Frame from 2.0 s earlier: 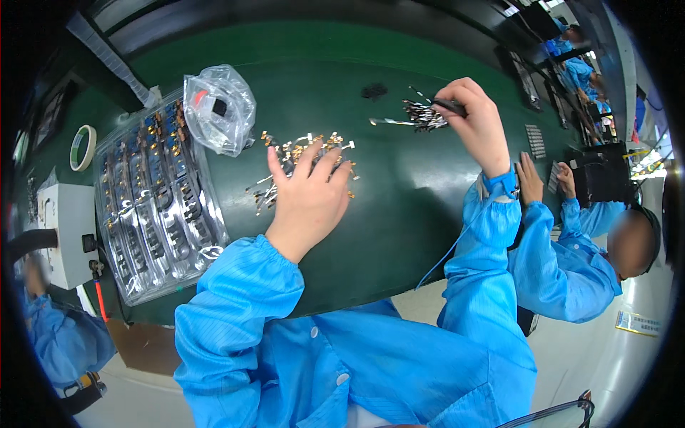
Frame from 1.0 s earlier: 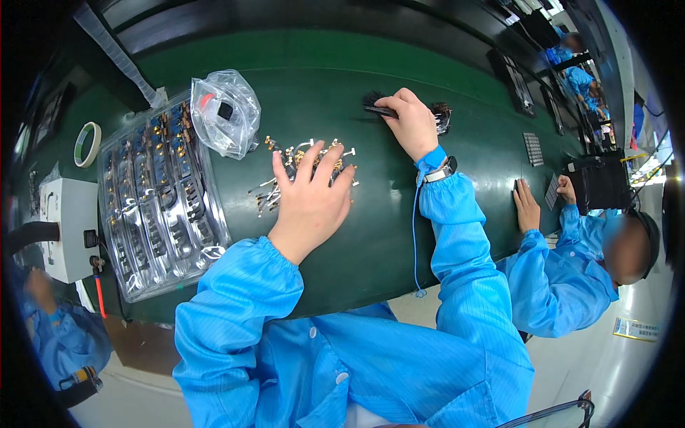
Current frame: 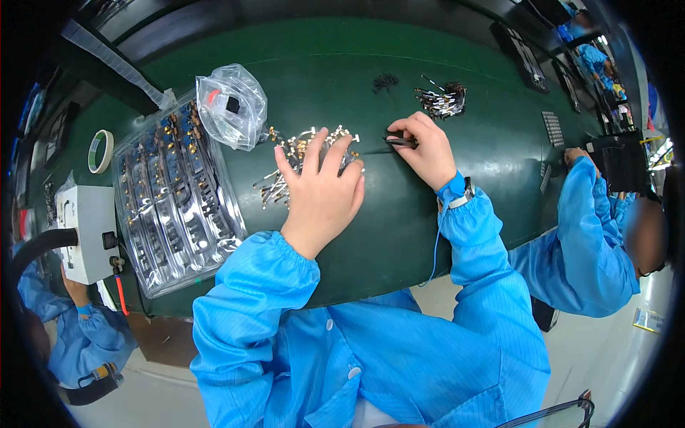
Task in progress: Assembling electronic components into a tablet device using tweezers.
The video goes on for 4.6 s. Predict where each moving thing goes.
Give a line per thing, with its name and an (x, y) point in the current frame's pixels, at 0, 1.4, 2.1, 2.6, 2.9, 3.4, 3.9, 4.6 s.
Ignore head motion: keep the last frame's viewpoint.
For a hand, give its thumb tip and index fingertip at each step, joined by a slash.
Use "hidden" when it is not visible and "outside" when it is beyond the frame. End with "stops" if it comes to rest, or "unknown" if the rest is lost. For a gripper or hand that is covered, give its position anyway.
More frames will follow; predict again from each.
black tweezers: (400, 141) (388, 185) (463, 145) (413, 137) (400, 140) stops
thin black flex cable: hidden (363, 163) (406, 146) hidden hidden hidden hidden hidden
thin black flex cable: hidden hidden hidden (386, 179) (379, 164) (377, 165) (374, 165) (379, 168)
left hand: (356, 179)/(355, 169) (354, 186)/(357, 167) (351, 185)/(347, 171) (359, 192)/(365, 177) (372, 209)/(385, 185) (355, 186)/(370, 166) (364, 197)/(375, 185) (367, 201)/(378, 180)
right hand: (397, 143)/(393, 132) (380, 175)/(375, 166) (425, 142)/(422, 136) (398, 140)/(395, 130) (394, 142)/(390, 133) stops

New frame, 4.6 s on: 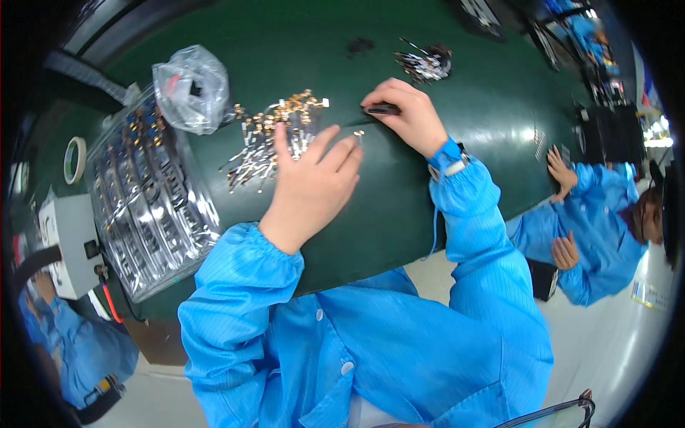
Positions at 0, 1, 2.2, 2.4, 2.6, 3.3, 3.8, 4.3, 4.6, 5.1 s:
black tweezers: (382, 109) (389, 139) (363, 98) (357, 99) (368, 121) (358, 119) (487, 92) (459, 45) (385, 58) (379, 71)
thin black flex cable: (359, 139) (348, 157) hidden hidden hidden (335, 123) (441, 108) (432, 57) hidden hidden
left hand: (348, 176)/(357, 152) (362, 180)/(360, 147) (364, 169)/(358, 139) (361, 162)/(354, 131) (359, 157)/(351, 130) (348, 159)/(345, 131) (354, 165)/(352, 138) (352, 162)/(351, 144) (347, 159)/(344, 139) (338, 156)/(332, 130)
right hand: (374, 112)/(368, 102) (370, 136)/(367, 127) (352, 103)/(354, 90) (348, 105)/(354, 95) (355, 127)/(351, 117) (355, 126)/(347, 112) (473, 92)/(468, 81) (449, 48)/(450, 41) (383, 62)/(383, 51) (373, 73)/(378, 65)

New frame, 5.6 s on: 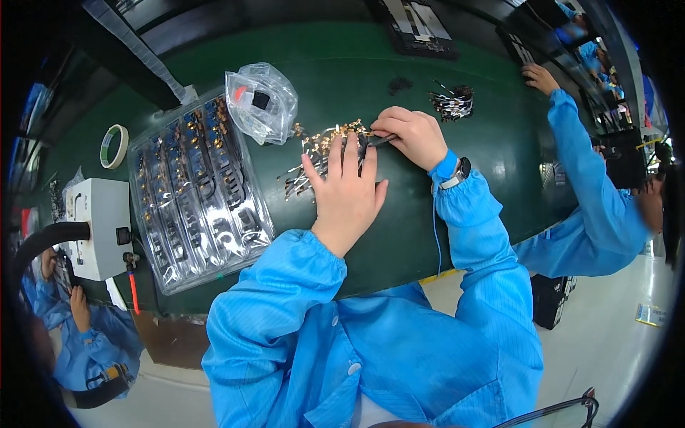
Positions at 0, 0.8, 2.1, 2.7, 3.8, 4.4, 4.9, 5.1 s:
black tweezers: (382, 140) (380, 134) (401, 144) (475, 107) (418, 136) (418, 137) (415, 166) (417, 168)
thin black flex cable: hidden hidden (372, 128) (415, 129) hidden hidden hidden hidden
thin black flex cable: hidden hidden hidden hidden (392, 166) (383, 173) (385, 178) (386, 180)
left hand: (380, 183)/(369, 150) (378, 180)/(369, 148) (381, 178)/(372, 145) (378, 174)/(378, 134) (380, 191)/(388, 178) (380, 190)/(395, 172) (390, 200)/(397, 176) (390, 200)/(396, 177)
right hand: (383, 135)/(376, 126) (385, 131)/(375, 122) (394, 120)/(387, 114) (451, 103)/(448, 98) (411, 136)/(406, 125) (407, 141)/(406, 129) (407, 164)/(404, 158) (407, 163)/(405, 157)

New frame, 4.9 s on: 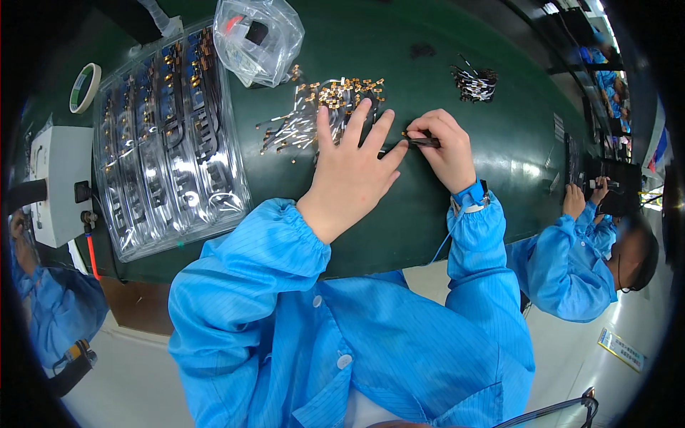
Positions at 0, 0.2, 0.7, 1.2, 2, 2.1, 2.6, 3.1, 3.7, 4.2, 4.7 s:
black tweezers: (423, 141) (424, 143) (421, 153) (447, 139) (526, 97) (521, 84) (507, 80) (421, 62) (449, 110) (433, 115) (431, 118)
thin black flex cable: (387, 148) (389, 150) (387, 154) (433, 128) (492, 97) (492, 89) hidden hidden hidden hidden hidden
right hand: (414, 137)/(412, 130) (414, 136)/(413, 129) (412, 144)/(410, 134) (422, 134)/(418, 124) (511, 88)/(513, 83) (512, 80)/(513, 74) (499, 77)/(496, 68) (423, 65)/(418, 55) (422, 108)/(417, 101) (419, 118)/(418, 106) (415, 118)/(414, 107)

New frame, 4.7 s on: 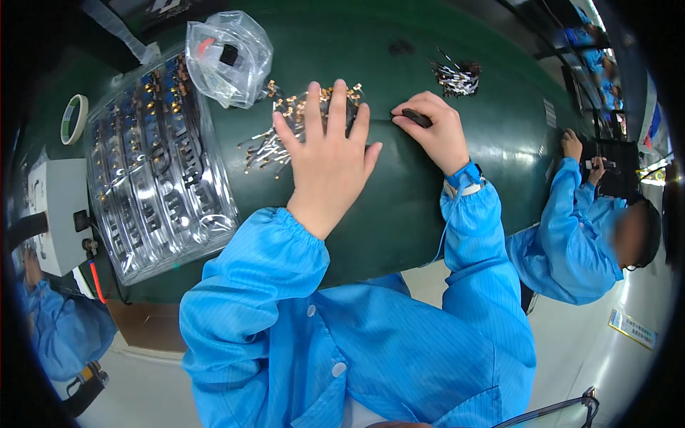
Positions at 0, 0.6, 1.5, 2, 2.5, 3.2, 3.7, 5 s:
black tweezers: (415, 118) (413, 120) (411, 121) (416, 123) (400, 142) (396, 149) (419, 135) (511, 84)
thin black flex cable: hidden (381, 123) (369, 131) (368, 134) (376, 137) (366, 136) (368, 137) (474, 90)
left hand: (372, 145)/(361, 115) (380, 161)/(377, 136) (366, 175)/(373, 151) (367, 169)/(376, 148) (372, 176)/(375, 155) (371, 179)/(376, 153) stops
right hand: (399, 120)/(398, 108) (410, 122)/(404, 111) (405, 123)/(401, 114) (405, 125)/(400, 114) (391, 133)/(390, 126) (390, 141)/(387, 129) (400, 140)/(392, 122) (493, 80)/(495, 75)

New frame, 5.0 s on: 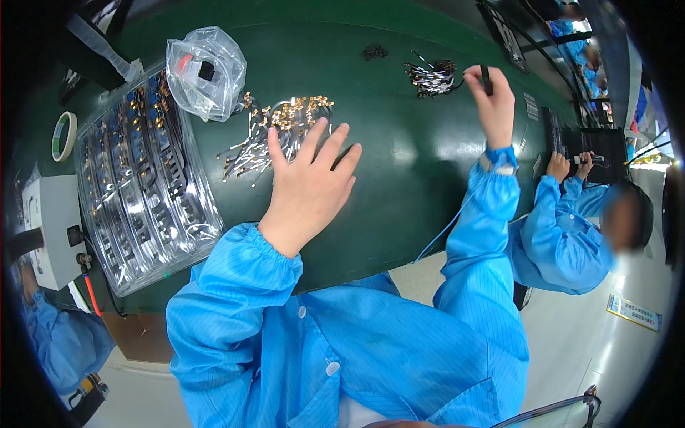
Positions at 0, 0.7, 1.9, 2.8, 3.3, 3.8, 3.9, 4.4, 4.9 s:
black tweezers: (486, 79) (379, 60) (388, 127) (391, 129) (375, 118) (378, 129) (400, 118) (391, 111) (444, 92)
thin black flex cable: hidden hidden (351, 122) (351, 121) (352, 121) (353, 121) (353, 121) (355, 124) (404, 104)
left hand: (346, 179)/(353, 153) (343, 170)/(341, 148) (350, 170)/(345, 137) (353, 166)/(350, 131) (363, 173)/(350, 133) (359, 172)/(354, 130) (359, 174)/(353, 131) (363, 174)/(360, 130) (358, 172)/(353, 139)
right hand: (468, 76)/(470, 72) (373, 63)/(379, 57) (373, 129)/(379, 119) (374, 131)/(377, 120) (360, 121)/(361, 111) (368, 132)/(359, 114) (381, 120)/(374, 107) (372, 112)/(377, 104) (426, 91)/(428, 87)

